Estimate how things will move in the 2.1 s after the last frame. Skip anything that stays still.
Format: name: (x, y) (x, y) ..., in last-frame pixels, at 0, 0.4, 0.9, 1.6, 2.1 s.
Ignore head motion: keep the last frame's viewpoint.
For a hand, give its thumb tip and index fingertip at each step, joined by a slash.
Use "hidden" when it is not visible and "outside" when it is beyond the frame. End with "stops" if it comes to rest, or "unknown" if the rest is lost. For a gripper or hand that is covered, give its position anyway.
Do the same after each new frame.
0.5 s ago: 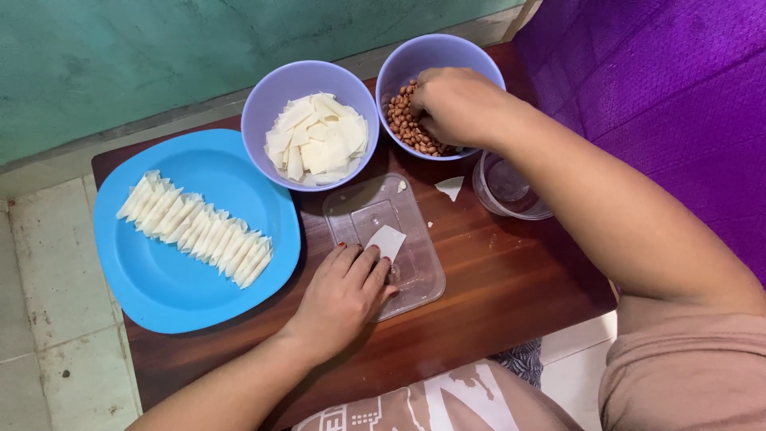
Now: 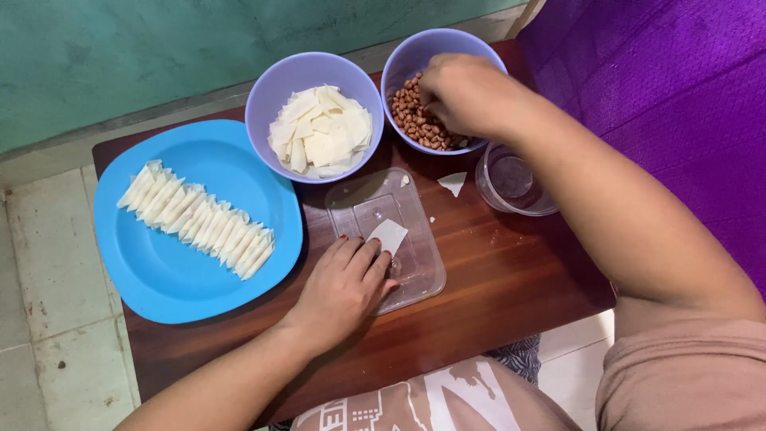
left hand: (394, 279)/(386, 251) (399, 273)/(390, 246) (381, 260)/(378, 248) (379, 253)/(379, 248) (378, 250)/(378, 245)
right hand: (438, 107)/(432, 101) (405, 234)/(402, 232) (391, 244)/(391, 247) (394, 245)/(393, 248) (392, 243)/(388, 243)

